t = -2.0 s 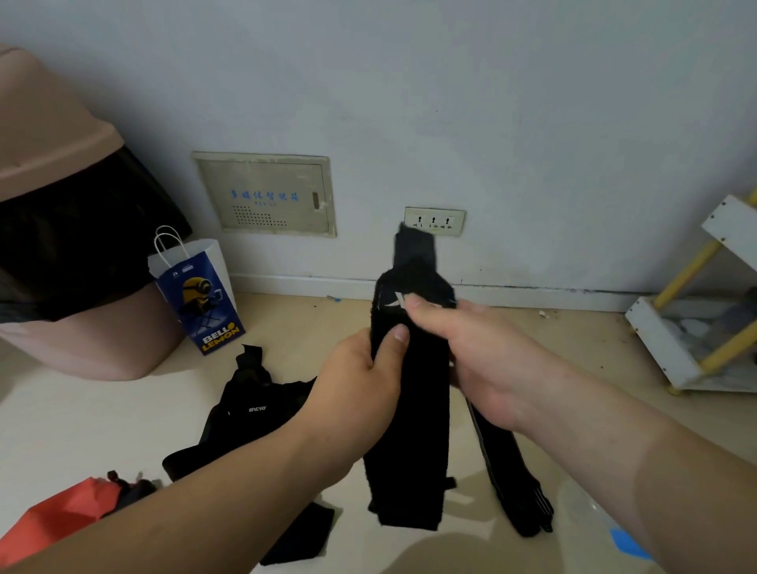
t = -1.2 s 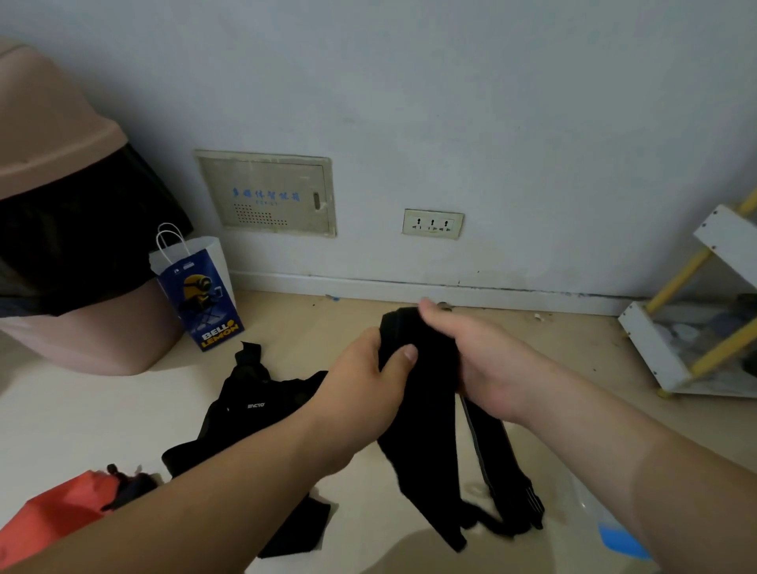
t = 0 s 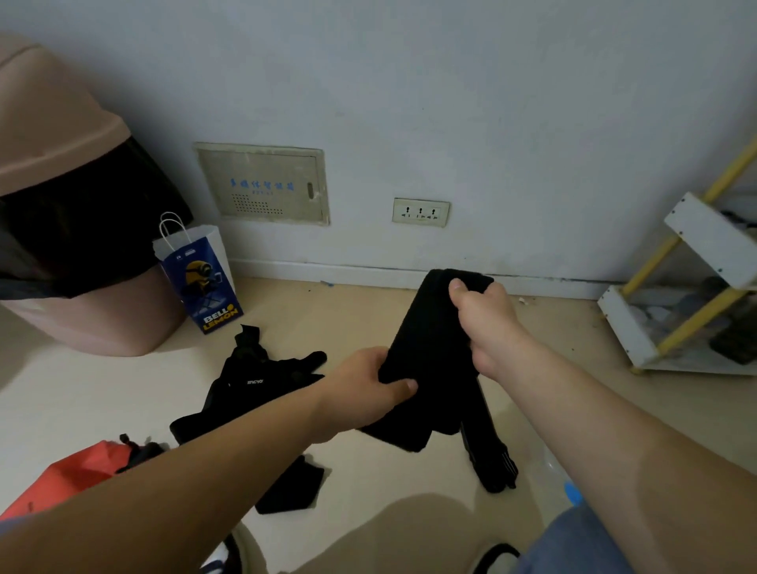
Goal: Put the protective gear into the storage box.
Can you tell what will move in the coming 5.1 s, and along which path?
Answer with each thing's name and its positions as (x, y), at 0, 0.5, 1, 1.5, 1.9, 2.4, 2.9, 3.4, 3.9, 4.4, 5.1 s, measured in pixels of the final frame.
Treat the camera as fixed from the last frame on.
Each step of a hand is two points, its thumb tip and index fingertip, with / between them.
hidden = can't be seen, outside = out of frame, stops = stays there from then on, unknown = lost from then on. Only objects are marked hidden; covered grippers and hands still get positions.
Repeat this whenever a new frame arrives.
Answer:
black XTEP wrist wrap: (432, 349) (417, 389) (390, 380) (399, 395) (404, 396) (431, 413) (453, 424) (432, 362) stops
black INCYO wrist wraps: (253, 391) (253, 391) (253, 391) (253, 391) (253, 391) (253, 391) (253, 391) (253, 391) (249, 396) (255, 389) (281, 405)
left hand: (416, 378)/(417, 368) (396, 398)/(387, 423) (363, 409)/(367, 420) (392, 452)/(392, 446) (400, 460)/(402, 458) (413, 428)/(410, 415) (435, 436)/(434, 418) (298, 373)/(306, 371) (245, 392)/(233, 387) (284, 404)/(279, 401) (241, 413)/(237, 386)
right hand: (450, 278)/(462, 286) (428, 327)/(443, 318) (387, 316)/(404, 311) (418, 402)/(420, 388) (397, 432)/(395, 411) (433, 434)/(434, 422) (453, 437)/(459, 435) (323, 366)/(319, 375) (295, 367)/(291, 369) (266, 378)/(269, 387) (277, 368)/(290, 388)

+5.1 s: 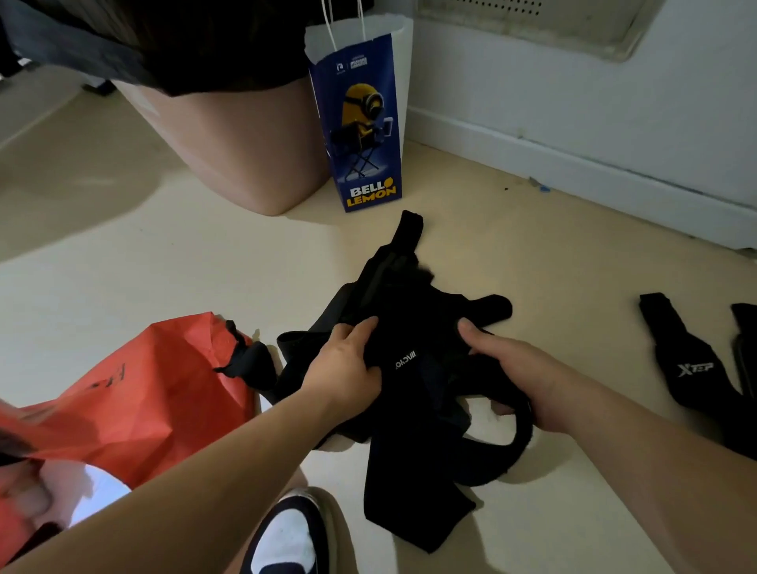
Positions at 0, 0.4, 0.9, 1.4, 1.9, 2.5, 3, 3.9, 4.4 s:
black INCYO wrist wraps: (444, 391) (474, 423) (485, 417) (486, 421) (505, 411) (713, 531) hidden hidden hidden
left hand: (374, 363)/(376, 315) (395, 369)/(423, 336) (387, 370)/(415, 337) (427, 338)/(411, 352) (432, 319)/(418, 358) unknown
right hand: (454, 324)/(466, 366) (473, 353)/(459, 358) (491, 355)/(485, 355) (486, 356)/(481, 361) (490, 354)/(477, 368) (684, 154)/(569, 210) unknown

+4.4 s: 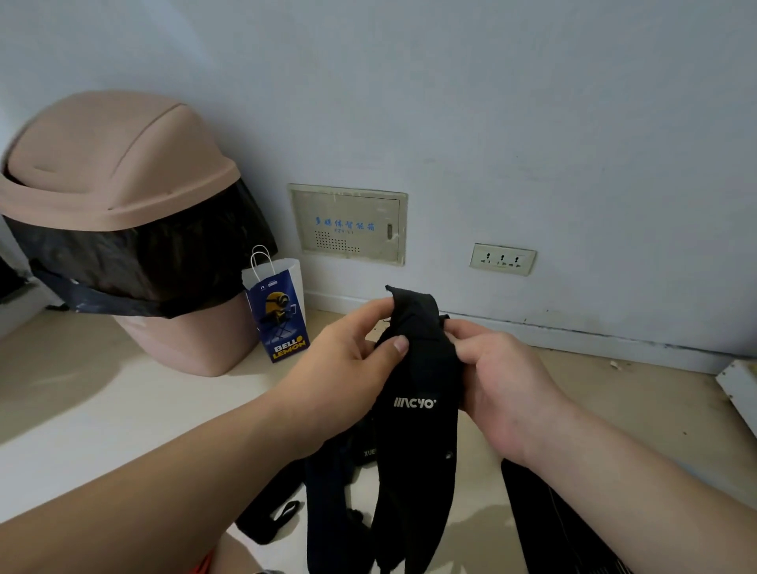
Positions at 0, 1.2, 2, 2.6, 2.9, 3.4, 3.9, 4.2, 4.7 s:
black INCYO wrist wraps: (416, 432) (434, 446) (417, 420) (418, 423) (425, 432) (432, 439) (427, 435) (413, 434) (485, 446)
left hand: (401, 337)/(416, 299) (417, 373)/(430, 386) (397, 337)/(403, 350) (390, 320)/(398, 345) (402, 397)/(410, 397) (407, 392)/(415, 406) (425, 358)/(424, 381) (395, 351)/(388, 360) (489, 444)/(493, 427)
right hand: (439, 360)/(407, 333) (442, 334)/(421, 326) (407, 355)/(384, 327) (419, 324)/(402, 334) (446, 318)/(416, 324) (448, 329)/(415, 352) (448, 326)/(409, 345) (407, 367)/(407, 350) (508, 352)/(520, 332)

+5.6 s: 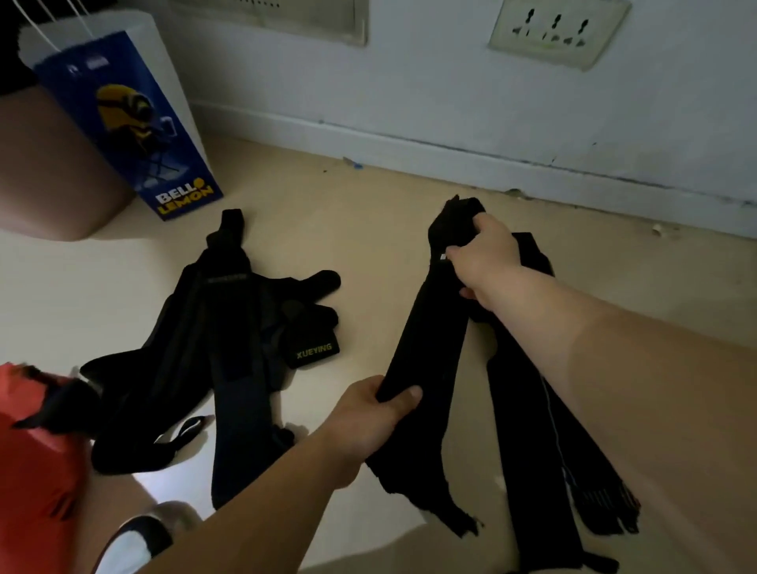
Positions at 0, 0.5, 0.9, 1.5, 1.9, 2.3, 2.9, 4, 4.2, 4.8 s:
black INCYO wrist wraps: (426, 361) (419, 372) (424, 367) (419, 316) stops
black MANUEKLEAR wrist wrap with yellow logo: (177, 343) (177, 343) (177, 343) (177, 343) (177, 343) (177, 343) (177, 343) (202, 332) (210, 335) (236, 340)
black wrist wrap with gray logo: (240, 385) (240, 385) (240, 385) (240, 385) (246, 385) (274, 412) (229, 449) (233, 387) (232, 380) (164, 431)
black XUEYING brace: (302, 325) (302, 325) (302, 325) (302, 325) (281, 322) (294, 328) (302, 312) (325, 379) stops
left hand: (421, 388)/(417, 388) (408, 446)/(394, 424) (414, 401)/(417, 408) (269, 382)/(272, 374) (233, 399)/(222, 399) (285, 460)/(293, 443) (215, 392)/(219, 397) (145, 336)/(175, 335) (184, 341)/(195, 323) (230, 346)/(249, 315)
right hand: (452, 246)/(466, 212) (436, 367)/(441, 364) (429, 391)/(448, 390) (337, 376)/(347, 383) (296, 355)/(300, 339) (299, 363)/(323, 331) (330, 305)/(335, 310) (289, 296)/(272, 261) (300, 304)/(291, 269) (255, 291)/(267, 303)

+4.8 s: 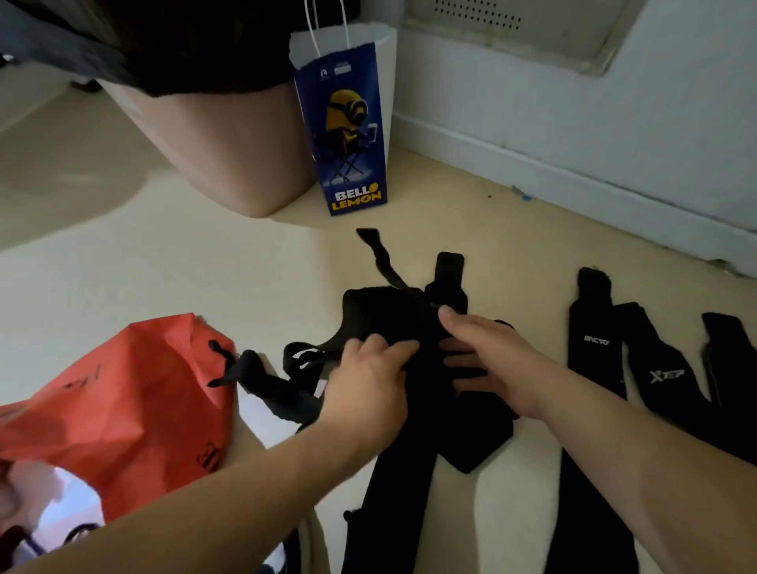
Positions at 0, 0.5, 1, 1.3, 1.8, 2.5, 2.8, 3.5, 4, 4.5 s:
black MANUEKLEAR wrist wrap with yellow logo: (396, 355) (425, 392) (438, 409) (430, 411) (440, 416) (471, 434) (471, 438) (483, 487) hidden hidden
black wrist wrap with gray logo: (408, 450) (408, 450) (408, 450) (408, 450) (408, 450) (439, 463) (410, 435) hidden hidden hidden
black support brace with loop straps: (325, 361) (325, 361) (344, 336) (336, 344) (349, 344) outside stops
left hand: (397, 363)/(417, 335) (407, 431)/(421, 410) (348, 366)/(355, 352) (355, 395)/(363, 390) (403, 376)/(403, 356) (419, 401)/(438, 397) (392, 408)/(423, 384) (448, 307)/(479, 333) unknown
right hand: (436, 314)/(435, 326) (458, 358)/(448, 336) (477, 370)/(468, 344) (431, 360)/(432, 348) (445, 334)/(439, 352) (475, 358)/(464, 351) (458, 337)/(442, 348) (477, 313)/(444, 336) unknown

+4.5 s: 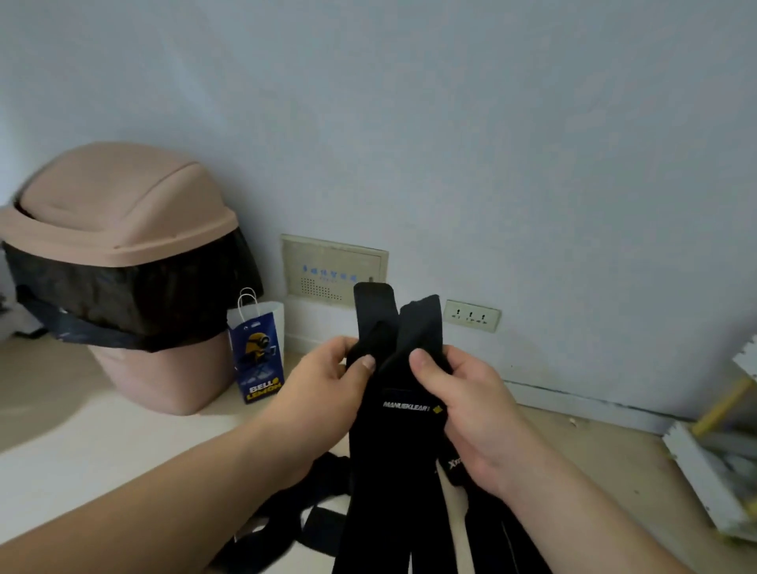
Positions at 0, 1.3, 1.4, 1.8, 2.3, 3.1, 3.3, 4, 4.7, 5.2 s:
black MANUEKLEAR wrist wrap with yellow logo: (390, 456) (386, 455) (384, 462) (381, 462) (399, 432) (386, 453) (383, 468) (421, 504) (386, 505) (386, 520)
black wrist wrap with gray logo: (373, 444) (373, 462) (370, 471) (364, 475) (393, 443) (384, 460) (382, 475) (415, 509) (377, 498) (383, 518)
left hand: (371, 356)/(383, 351) (382, 371)/(405, 381) (375, 379)/(398, 391) (368, 380)/(391, 400) (397, 413)/(403, 403) (375, 450)/(384, 440) (382, 440)/(388, 434) (400, 566)/outside outside outside
right hand: (410, 355)/(397, 353) (400, 361)/(389, 354) (398, 366)/(385, 359) (392, 369)/(383, 347) (421, 331)/(429, 315) (414, 360)/(407, 359) (394, 387)/(391, 364) (445, 443)/(442, 406) (387, 445)/(409, 407) (400, 553)/(430, 522)

